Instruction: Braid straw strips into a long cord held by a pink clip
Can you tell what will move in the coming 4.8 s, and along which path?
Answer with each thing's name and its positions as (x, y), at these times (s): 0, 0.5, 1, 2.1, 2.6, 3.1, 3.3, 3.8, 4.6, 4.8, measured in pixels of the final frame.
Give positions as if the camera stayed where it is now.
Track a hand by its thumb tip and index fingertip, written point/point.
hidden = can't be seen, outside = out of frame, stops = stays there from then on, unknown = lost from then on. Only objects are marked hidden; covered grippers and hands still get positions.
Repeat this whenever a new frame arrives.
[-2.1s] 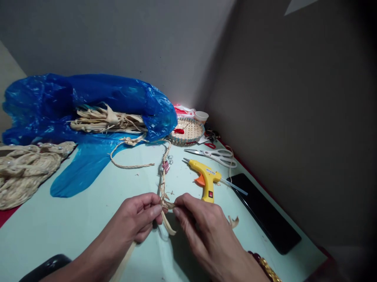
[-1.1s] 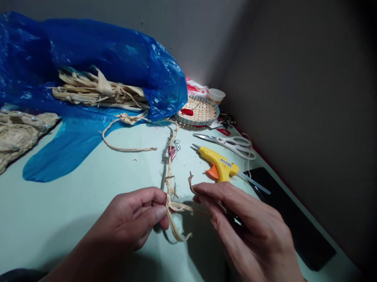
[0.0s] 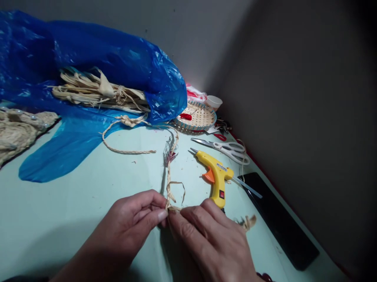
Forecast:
braided straw cord: (168, 179) (170, 176) (170, 175) (168, 183) (168, 181) (164, 187) (163, 186) (164, 180) (169, 182) (169, 181)
left hand: (175, 213)/(168, 219) (177, 216)/(172, 216) (175, 208)/(170, 216) (172, 209)/(163, 221) (172, 209)/(167, 218) (171, 211)/(159, 215) (171, 213)/(156, 217) (162, 210)/(158, 228) (163, 236)/(170, 236) (154, 260)/(173, 236)
right hand: (183, 229)/(170, 219) (180, 233)/(165, 225) (177, 229)/(171, 224) (200, 266)/(182, 264) unknown

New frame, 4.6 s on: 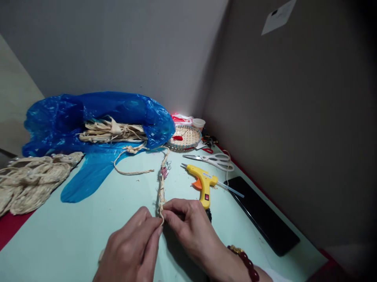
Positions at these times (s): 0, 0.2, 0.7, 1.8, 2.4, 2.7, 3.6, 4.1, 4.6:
left hand: (158, 227)/(164, 228) (153, 244)/(167, 230) (159, 226)/(161, 229) (168, 216)/(159, 229) (167, 215)/(162, 227) (166, 215)/(162, 223) (162, 219)/(162, 222) (161, 228)/(158, 245) (159, 233)/(164, 244)
right hand: (164, 212)/(161, 225) (162, 214)/(161, 229) (162, 214)/(163, 225) (173, 229)/(170, 245) (170, 214)/(167, 210) (159, 216)/(162, 237) (159, 220)/(160, 237) (164, 220)/(163, 243) (159, 218)/(160, 240)

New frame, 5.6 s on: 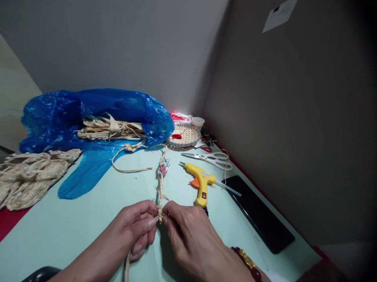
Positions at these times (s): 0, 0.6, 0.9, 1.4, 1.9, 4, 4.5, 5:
left hand: (164, 215)/(159, 221) (162, 222)/(158, 236) (162, 219)/(157, 237) (161, 218)/(153, 233) (163, 214)/(149, 235) unknown
right hand: (166, 220)/(170, 232) (167, 217)/(170, 235) (167, 218)/(166, 234) (168, 221)/(167, 234) (159, 245)/(159, 258) (158, 227)/(163, 241) (162, 221)/(149, 233) (164, 227)/(161, 235)

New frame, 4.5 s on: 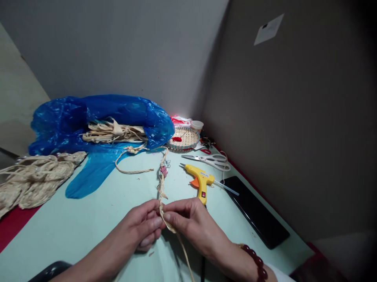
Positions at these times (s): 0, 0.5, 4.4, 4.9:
left hand: (169, 216)/(167, 218) (167, 216)/(159, 223) unknown
right hand: (164, 216)/(153, 228) (166, 223)/(163, 231) (165, 169)/(163, 173) (164, 171)/(163, 169)

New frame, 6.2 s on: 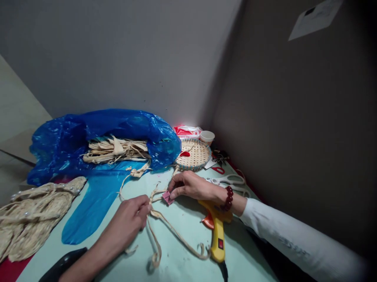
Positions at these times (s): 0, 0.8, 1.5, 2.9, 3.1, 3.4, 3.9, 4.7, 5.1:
braided straw cord: (156, 197) (163, 189) (162, 189) (162, 189) (162, 189) (162, 188) (158, 199) (158, 201) (161, 200)
left hand: (149, 202)/(145, 217) (162, 204)/(166, 214) (162, 206)/(167, 208) (161, 208)/(175, 207) unknown
right hand: (169, 197)/(170, 194) (171, 196)/(171, 194) (172, 199)/(168, 198) (172, 197)/(169, 197) (171, 197)/(169, 197) (172, 196)/(170, 195) (178, 214)/(175, 219) (169, 225)/(166, 236) (172, 226)/(170, 235)

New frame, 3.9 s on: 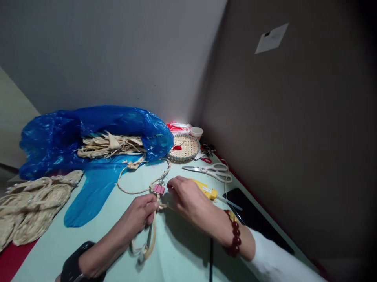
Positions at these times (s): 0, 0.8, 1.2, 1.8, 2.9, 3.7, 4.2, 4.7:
left hand: (162, 201)/(157, 211) (162, 207)/(157, 222) (160, 206)/(158, 222) (161, 224)/(166, 226) (169, 206)/(162, 214) (168, 200)/(164, 209) (168, 205)/(162, 213) (168, 204)/(162, 214)
right hand: (172, 193)/(169, 197) (165, 203)/(162, 212) (167, 204)/(166, 210) (166, 210)/(164, 210) (174, 207)/(175, 216) (175, 209)/(175, 214) (172, 222)/(171, 221) (161, 227)/(158, 222)

